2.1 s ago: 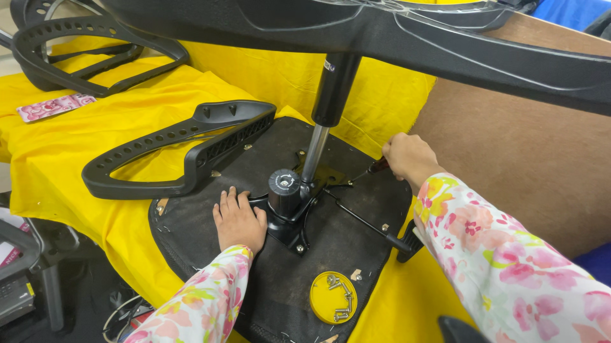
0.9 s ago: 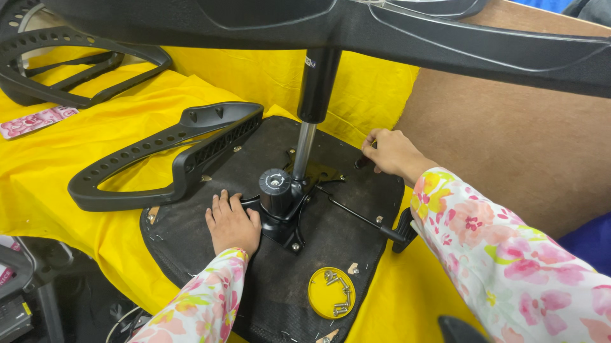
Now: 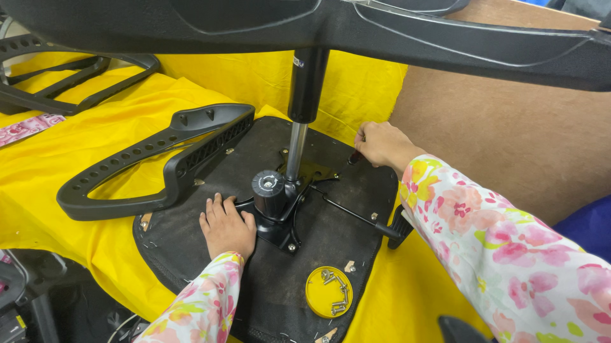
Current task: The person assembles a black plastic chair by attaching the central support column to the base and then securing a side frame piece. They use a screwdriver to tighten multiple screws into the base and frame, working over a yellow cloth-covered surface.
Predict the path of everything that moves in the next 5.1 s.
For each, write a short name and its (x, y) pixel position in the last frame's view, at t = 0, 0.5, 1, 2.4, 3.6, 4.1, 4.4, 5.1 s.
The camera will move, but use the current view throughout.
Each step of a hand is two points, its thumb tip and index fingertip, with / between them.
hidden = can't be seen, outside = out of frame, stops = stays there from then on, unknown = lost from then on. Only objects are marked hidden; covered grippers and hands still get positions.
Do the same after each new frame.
right hand: (360, 144)/(361, 147) (360, 157)/(368, 134) (359, 154)/(368, 154) (359, 160)/(365, 140) (363, 164)/(369, 150) (364, 153)/(365, 141) (362, 143)/(371, 142) (368, 144)/(374, 141)

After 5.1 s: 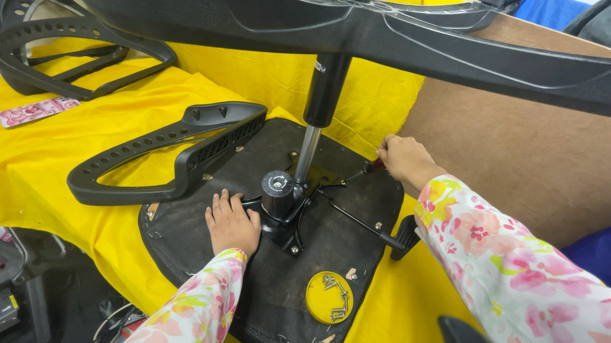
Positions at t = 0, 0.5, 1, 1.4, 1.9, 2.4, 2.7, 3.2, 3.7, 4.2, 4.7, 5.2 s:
screwdriver with red and black handle: (373, 167) (367, 165) (373, 170) (367, 169) (367, 166) (366, 162) (363, 165) (369, 178) (401, 186) (398, 227) (374, 271) (323, 277)
round yellow lid holding screws: (329, 297) (329, 297) (329, 297) (329, 297) (329, 297) (329, 297) (329, 297) (329, 297) (329, 297) (329, 297) (329, 297) (287, 291)
left hand: (250, 211)/(237, 195) (249, 211)/(236, 194) (249, 209)/(236, 193) (250, 209)/(237, 193) (250, 209)/(236, 193) (250, 209)/(236, 194) (250, 209)/(236, 194) (250, 209)/(236, 193) (252, 210)/(238, 193) (260, 226)/(247, 201) (294, 261)/(278, 246) (304, 311)/(274, 261)
right hand: (379, 152)/(384, 150) (368, 164)/(372, 154) (377, 167)/(388, 150) (373, 150)/(380, 155) (373, 156)/(377, 157) (365, 165)/(367, 157) (363, 158)/(368, 155) (372, 178)/(378, 175) (405, 201)/(401, 207) (385, 244)/(383, 248) (352, 303)/(361, 295) (310, 310)/(316, 297)

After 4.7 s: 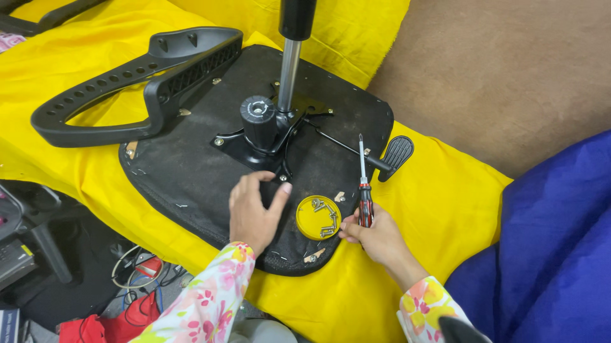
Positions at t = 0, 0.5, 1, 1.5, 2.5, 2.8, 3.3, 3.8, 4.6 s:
screwdriver with red and black handle: (365, 194) (316, 203) (291, 212) (252, 211) (262, 197) hidden hidden hidden hidden
round yellow lid holding screws: (318, 217) (282, 216) (250, 206) (218, 188) (208, 177) stops
black plastic loop armrest with holes: (131, 71) (131, 71) (131, 71) (131, 71) (131, 71) (131, 71) (131, 71) (131, 71) (153, 81)
left hand: (286, 189)/(269, 177) (299, 234)/(266, 191) (263, 224)/(229, 183) (230, 209)/(198, 170) (216, 201)/(194, 162) (216, 200)/(189, 164) (205, 206)/(193, 161) (145, 143)/(146, 132) (139, 148)/(148, 152)
right hand: (345, 225)/(353, 218) (305, 233)/(310, 222) (292, 247)/(289, 223) (249, 232)/(263, 213) (259, 209)/(270, 188) (211, 175)/(213, 170) (199, 168)/(207, 166) (213, 170)/(219, 172) (198, 172)/(205, 170)

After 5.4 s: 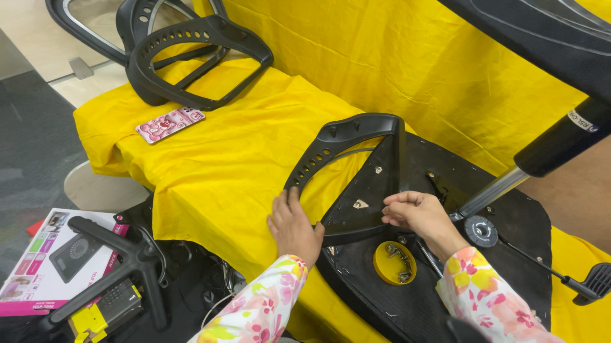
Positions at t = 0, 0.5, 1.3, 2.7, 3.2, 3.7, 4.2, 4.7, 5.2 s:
screwdriver with red and black handle: hidden hidden hidden hidden hidden (444, 284) (446, 232) (380, 185) (364, 185)
left hand: (319, 223)/(295, 195) (357, 247)/(326, 216) (354, 247)/(333, 220) stops
right hand: (392, 207)/(388, 205) (347, 215)/(345, 215) (346, 218)/(342, 217) (361, 216)/(350, 215) (371, 218)/(364, 215) (446, 309)/(453, 285) (459, 259)/(451, 235) (386, 175)/(398, 158) (362, 174)/(373, 159)

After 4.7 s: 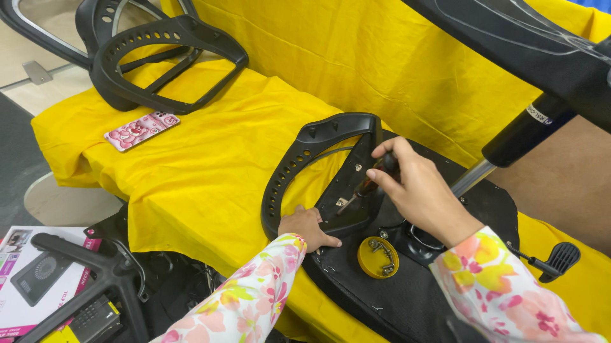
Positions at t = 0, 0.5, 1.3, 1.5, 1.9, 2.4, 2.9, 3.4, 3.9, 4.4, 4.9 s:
screwdriver with red and black handle: (367, 186) (351, 186) (343, 188) (339, 184) (337, 182) (340, 182) (340, 181) (340, 181) (340, 183) (334, 185) (323, 183)
right hand: (372, 176)/(382, 159) (348, 176)/(359, 161) (342, 178)/(352, 163) (335, 170)/(344, 154) (330, 156)/(340, 155) (338, 152)/(339, 151) (340, 153)/(338, 146) (335, 154)/(344, 154) (342, 157)/(337, 155) (336, 172)/(336, 161) (322, 167)/(320, 159)

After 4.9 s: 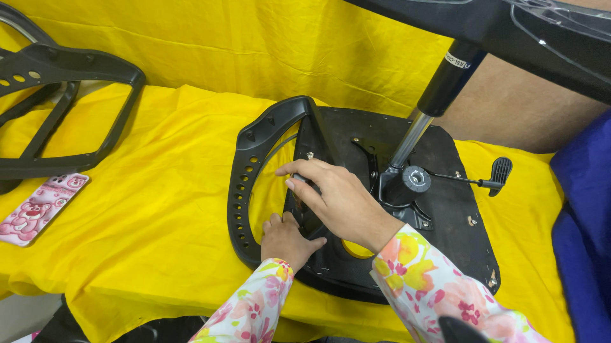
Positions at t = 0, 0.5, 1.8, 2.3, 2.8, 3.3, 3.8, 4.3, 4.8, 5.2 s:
screwdriver with red and black handle: (299, 198) hidden (305, 169) (304, 166) (291, 173) (309, 193) (307, 192) (302, 192) (296, 187) (290, 184)
left hand: (323, 243)/(293, 227) (323, 239)/(298, 217) (331, 240)/(304, 229) (318, 252)/(295, 232) (318, 252)/(317, 235) (318, 251)/(298, 225) (318, 251)/(300, 228) (316, 257)/(300, 240) (313, 245)/(301, 232) (311, 240)/(308, 231)
right hand: (292, 183)/(286, 174) (284, 189)/(265, 177) (303, 173)/(284, 154) (301, 165)/(289, 145) (286, 176)/(279, 157) (302, 170)/(289, 155) (303, 172)/(294, 155) (296, 168)/(289, 153) (291, 166)/(282, 155) (285, 162)/(275, 140)

